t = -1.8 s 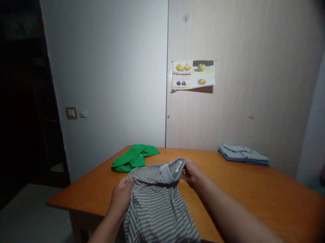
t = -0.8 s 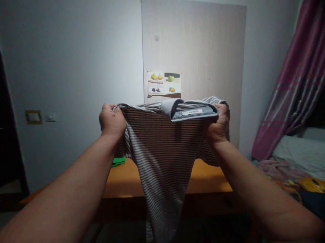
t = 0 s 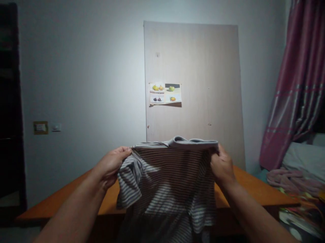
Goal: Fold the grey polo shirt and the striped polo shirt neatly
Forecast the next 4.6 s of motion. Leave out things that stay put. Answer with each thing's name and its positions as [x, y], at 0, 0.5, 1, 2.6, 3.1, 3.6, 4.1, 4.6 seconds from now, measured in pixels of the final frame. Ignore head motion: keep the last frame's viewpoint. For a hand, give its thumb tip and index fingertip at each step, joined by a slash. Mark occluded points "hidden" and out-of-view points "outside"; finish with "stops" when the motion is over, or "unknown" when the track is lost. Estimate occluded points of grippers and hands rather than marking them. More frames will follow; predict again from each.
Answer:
grey and white striped polo shirt: [170, 199] [171, 188] [165, 190] [169, 190] [170, 190] [170, 189] [172, 186] [171, 190]
left hand: [136, 151]/[133, 153] [140, 151]/[139, 148] [150, 180]/[148, 182] [139, 178]/[138, 181] [134, 175]/[133, 177] [152, 189]/[151, 193] [154, 215]/[153, 217] [132, 194]/[127, 198]
right hand: [208, 149]/[206, 145] [185, 139]/[186, 137] [184, 171]/[184, 175] [189, 167]/[190, 169] [201, 165]/[202, 166] [182, 191]/[186, 194] [186, 222]/[185, 222] [210, 189]/[213, 192]

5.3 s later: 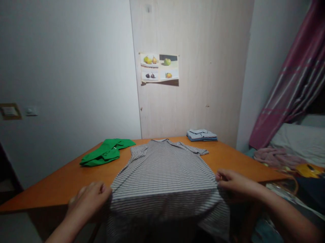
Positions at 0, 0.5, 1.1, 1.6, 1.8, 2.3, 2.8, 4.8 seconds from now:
grey and white striped polo shirt: [165, 177] [161, 172] [157, 168] [159, 166] [159, 164] [162, 160] [164, 161] [161, 161]
right hand: [219, 183]/[219, 181] [178, 162]/[177, 160] [172, 164]/[174, 158] [172, 164]/[174, 158] [172, 164]/[174, 158] [173, 166]/[173, 159] [183, 147]/[185, 145] [168, 141]/[167, 141]

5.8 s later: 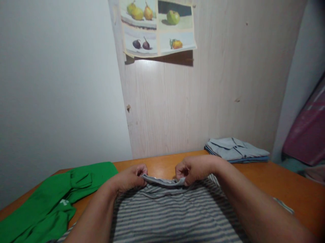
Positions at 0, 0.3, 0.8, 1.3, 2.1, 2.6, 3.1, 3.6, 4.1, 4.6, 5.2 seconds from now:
grey and white striped polo shirt: [170, 219] [168, 213] [171, 220] [172, 228] [170, 234] [169, 231] [171, 217] [171, 215] [174, 217] [180, 220] [183, 220]
left hand: [144, 186]/[144, 178] [144, 166]/[140, 164] [153, 182]/[148, 181] [165, 186]/[162, 183] [158, 202]/[153, 193] [157, 193]/[153, 193] [144, 162]/[142, 172] [136, 173]/[136, 174] [148, 168]/[146, 164] [165, 179]/[163, 171] [164, 179]/[163, 171]
right hand: [190, 188]/[184, 185] [187, 168]/[182, 166] [185, 179]/[182, 174] [176, 178]/[176, 179] [179, 205]/[177, 192] [173, 207]/[171, 205] [181, 150]/[180, 148] [182, 162]/[188, 168] [187, 161]/[188, 165] [199, 167]/[201, 168] [214, 167]/[213, 166]

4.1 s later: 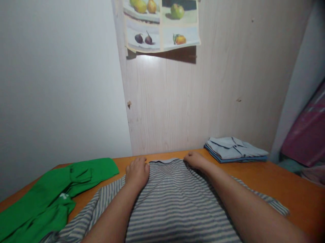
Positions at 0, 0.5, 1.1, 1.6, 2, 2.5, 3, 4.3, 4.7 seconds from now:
grey and white striped polo shirt: [173, 213] [178, 216] [181, 215] [176, 216] [173, 215] [169, 219] stops
left hand: [147, 164]/[146, 161] [164, 175]/[163, 168] [164, 176]/[162, 167] [167, 178]/[163, 167] [154, 168]/[151, 161] [140, 169]/[139, 167] [153, 167]/[155, 165] [156, 173]/[152, 165] [157, 173]/[152, 164]
right hand: [187, 159]/[188, 162] [199, 165]/[200, 166] [213, 165]/[212, 164] [173, 163]/[172, 155] [172, 168]/[175, 157] [167, 171]/[172, 160] unknown

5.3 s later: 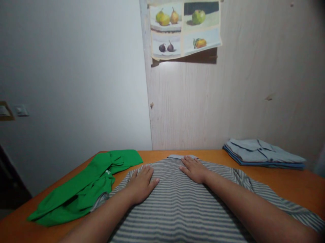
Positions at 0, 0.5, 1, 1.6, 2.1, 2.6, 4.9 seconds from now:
grey and white striped polo shirt: [180, 211] [182, 227] outside outside outside outside outside
left hand: [157, 178]/[154, 169] [158, 183]/[152, 171] [157, 188]/[154, 177] [95, 212]/[104, 194] [107, 186]/[105, 191] [120, 161]/[124, 164] unknown
right hand: [180, 167]/[182, 160] [189, 169]/[192, 162] [233, 219]/[232, 200] [230, 215]/[231, 202] [219, 212]/[218, 195] [218, 211]/[217, 195] [183, 186]/[183, 186]

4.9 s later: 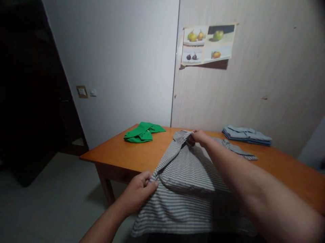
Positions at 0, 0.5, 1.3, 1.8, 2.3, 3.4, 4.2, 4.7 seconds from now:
grey and white striped polo shirt: [193, 172] [201, 167] [200, 164] [199, 163] [202, 159] stops
left hand: [161, 184]/[157, 187] [176, 210]/[171, 213] [178, 193]/[171, 199] [182, 147]/[183, 148] [184, 147]/[183, 145] stops
right hand: [190, 136]/[190, 137] [199, 140]/[201, 140] [202, 142]/[204, 142] [206, 146]/[206, 144] [207, 140]/[206, 141] [189, 138]/[190, 137] [179, 133]/[179, 134] [181, 131]/[182, 133]

